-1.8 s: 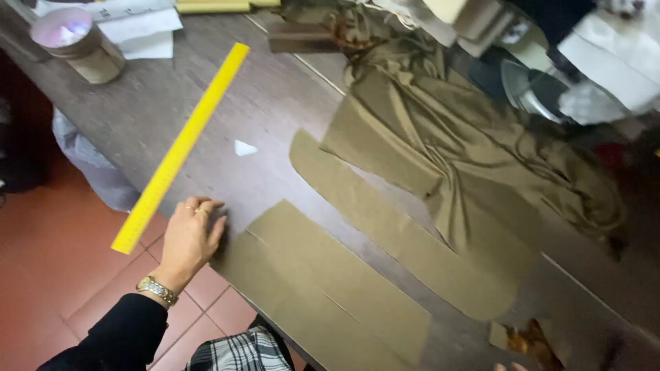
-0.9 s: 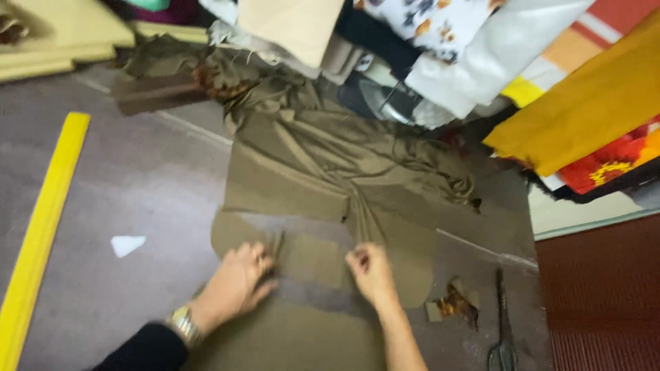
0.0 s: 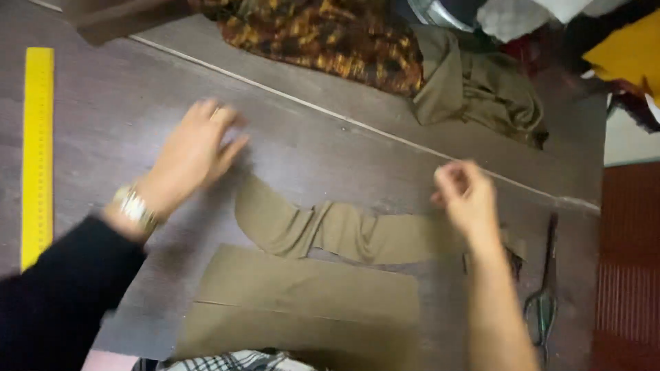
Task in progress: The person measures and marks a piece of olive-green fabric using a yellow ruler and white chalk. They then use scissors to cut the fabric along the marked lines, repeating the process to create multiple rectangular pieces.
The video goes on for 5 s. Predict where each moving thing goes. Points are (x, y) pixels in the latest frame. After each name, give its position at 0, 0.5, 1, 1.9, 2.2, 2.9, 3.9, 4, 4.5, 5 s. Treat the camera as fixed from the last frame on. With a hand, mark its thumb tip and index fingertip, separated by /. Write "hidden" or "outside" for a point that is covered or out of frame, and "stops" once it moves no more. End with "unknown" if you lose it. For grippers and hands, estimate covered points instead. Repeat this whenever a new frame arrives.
olive fabric strip with patterned reverse: (345, 233) (339, 231) (328, 225) (344, 235) (342, 231) (302, 202) (319, 207) (322, 204) (326, 207) (350, 210)
left hand: (245, 145)/(239, 127) (241, 198)/(242, 172) (336, 218)/(339, 195) (287, 237)/(291, 236) (297, 168)/(288, 162) (189, 179)/(185, 174) (236, 200)/(226, 198) (245, 203)/(237, 201) (304, 258)/(306, 231) (300, 240)/(301, 225)
right hand: (440, 173)/(446, 173) (451, 224)/(456, 223) (451, 230)/(460, 230) (457, 241)/(454, 246) (453, 244)/(462, 239) (430, 226)/(432, 217) (296, 217)/(291, 213) (286, 210)/(278, 208) (304, 203)/(302, 206) (399, 228)/(414, 228)

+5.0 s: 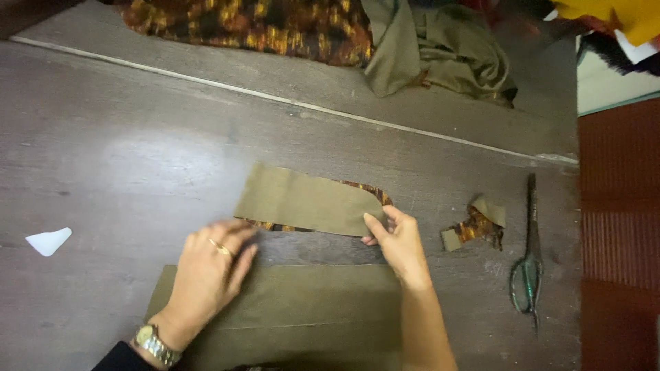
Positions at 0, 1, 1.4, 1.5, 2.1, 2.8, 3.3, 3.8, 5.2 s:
olive fabric strip with patterned reverse: (312, 202) (294, 211) (315, 212) (312, 214) (311, 217) (318, 215) (317, 217) (318, 214) (312, 218)
left hand: (254, 247)/(253, 230) (282, 236)/(292, 205) (265, 202)/(257, 189) (266, 200)/(256, 190) (264, 196)/(251, 195) (276, 197)/(263, 188) (274, 193)/(259, 190) (274, 196)/(262, 189) (273, 248)/(282, 243)
right hand: (367, 215)/(384, 211) (338, 212)/(334, 197) (376, 215)/(382, 221) (379, 215)/(384, 220) (389, 217)/(394, 225) (396, 201)/(395, 217) (394, 206)/(396, 218) (390, 207)/(400, 216) (352, 238)/(343, 235)

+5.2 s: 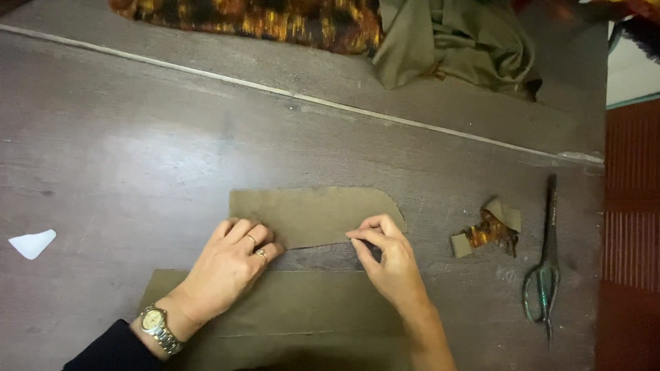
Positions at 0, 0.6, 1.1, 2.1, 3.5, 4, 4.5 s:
yellow ruler: hidden hidden hidden hidden hidden outside (69, 207)
white tailor's chalk: (32, 244) (32, 244) (32, 244) (32, 244) (32, 244) (1, 250) (247, 192)
olive fabric strip with patterned reverse: (313, 216) (319, 218) (317, 222) (320, 202) (309, 203) stops
left hand: (270, 250)/(279, 245) (281, 242)/(288, 235) (276, 263)/(284, 258) (253, 194)/(243, 178) unknown
right hand: (355, 241)/(345, 238) (353, 238)/(345, 231) (362, 247)/(350, 245) (400, 199)/(408, 191) (55, 253)/(46, 231) (47, 256)/(50, 229) (263, 202)/(268, 190)

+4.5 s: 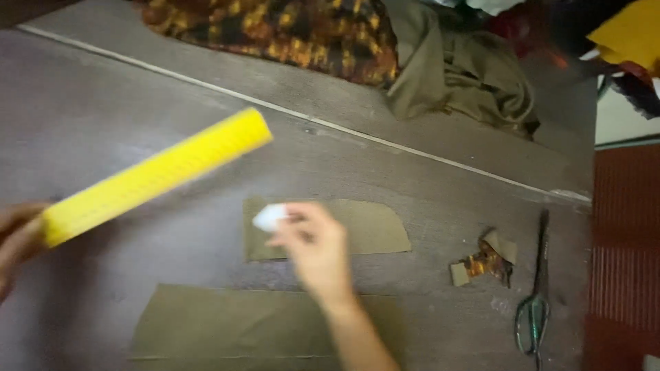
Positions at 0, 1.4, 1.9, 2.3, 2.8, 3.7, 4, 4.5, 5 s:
yellow ruler: (72, 214) (135, 211) (141, 211) (137, 211) (151, 213) (132, 252) (145, 246) (141, 249) (136, 251)
white tailor's chalk: (270, 217) (389, 219) (367, 214) (363, 212) (361, 207) (372, 249) (372, 250) (370, 250) (365, 251)
left hand: (44, 222)/(58, 213) (204, 208)/(182, 202) (207, 208)/(182, 205) (207, 208)/(183, 205) (196, 211)/(167, 212) (196, 246)/(181, 236) (206, 243)/(185, 238) stops
right hand: (277, 224)/(281, 212) (392, 225)/(394, 220) (373, 222)/(374, 213) (368, 219)/(372, 208) (361, 212)/(358, 203) (377, 254)/(379, 250) (378, 253)/(379, 250) (376, 252)/(377, 248) (370, 254)/(373, 249)

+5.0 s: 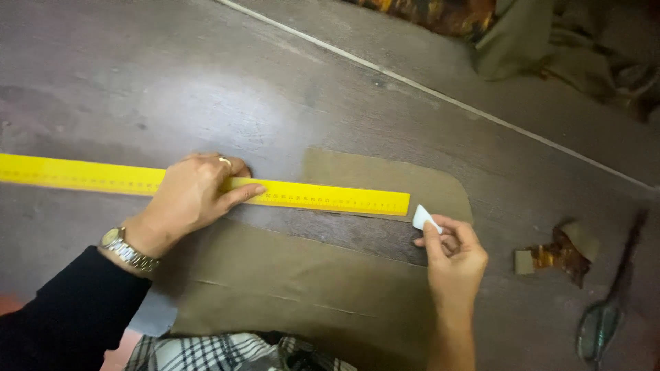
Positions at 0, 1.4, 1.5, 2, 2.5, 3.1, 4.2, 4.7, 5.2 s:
yellow ruler: (201, 185) (361, 137) (383, 179) (403, 212) (402, 211) (402, 206) (402, 200) (344, 154) (141, 134)
white tailor's chalk: (425, 218) (492, 231) (483, 235) (472, 239) (475, 234) (471, 232) (427, 190) (512, 225) (510, 222)
small patterned fabric scrap: (560, 254) (560, 254) (560, 254) (560, 254) (560, 254) (560, 254) (560, 254) (579, 253) (573, 254)
left hand: (261, 190)/(244, 183) (363, 146)/(354, 127) (388, 184)/(380, 174) (413, 200)/(404, 195) (411, 197)/(400, 193) (411, 195)/(401, 191) (410, 188)/(397, 180) (342, 148)/(337, 138) (138, 123)/(143, 132)
right hand: (427, 225)/(430, 220) (486, 240)/(488, 239) (474, 246)/(477, 244) (464, 249)/(465, 245) (467, 243)/(467, 240) (464, 240)/(465, 238) (424, 197)/(418, 191) (517, 236)/(517, 226) (614, 333)/(636, 318)

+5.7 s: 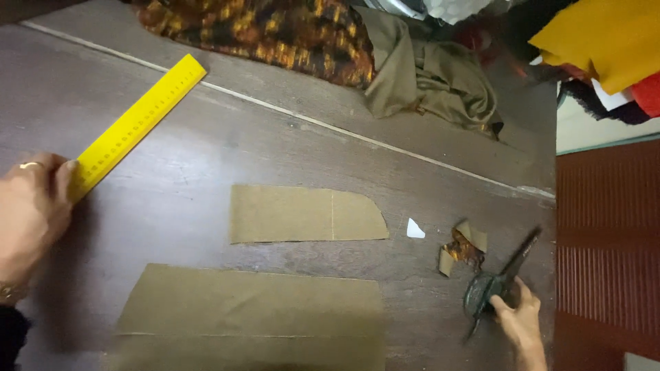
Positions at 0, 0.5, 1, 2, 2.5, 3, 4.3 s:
yellow ruler: (67, 191) (79, 181) (91, 175) stops
green-handled scissors: (501, 280) (526, 287) (382, 319) (341, 288) (339, 277) (339, 266) (476, 308)
olive fabric strip with patterned reverse: (307, 214) (307, 214) (307, 214) (307, 214) (307, 214) (307, 214) (280, 215)
rounded olive fabric offcut: hidden hidden hidden hidden hidden (357, 210) (447, 237)
left hand: (72, 164)/(71, 173) (81, 168)/(71, 161) (294, 226)/(305, 192) (294, 235)/(294, 192) (295, 232)/(296, 190) (295, 234)/(295, 190) (288, 238)/(294, 232)
right hand: (495, 296)/(516, 279) (520, 301)/(533, 300) (407, 339)/(379, 355) (343, 300)/(333, 322) outside/(338, 301) (332, 282)/(344, 303) (453, 310)/(476, 325)

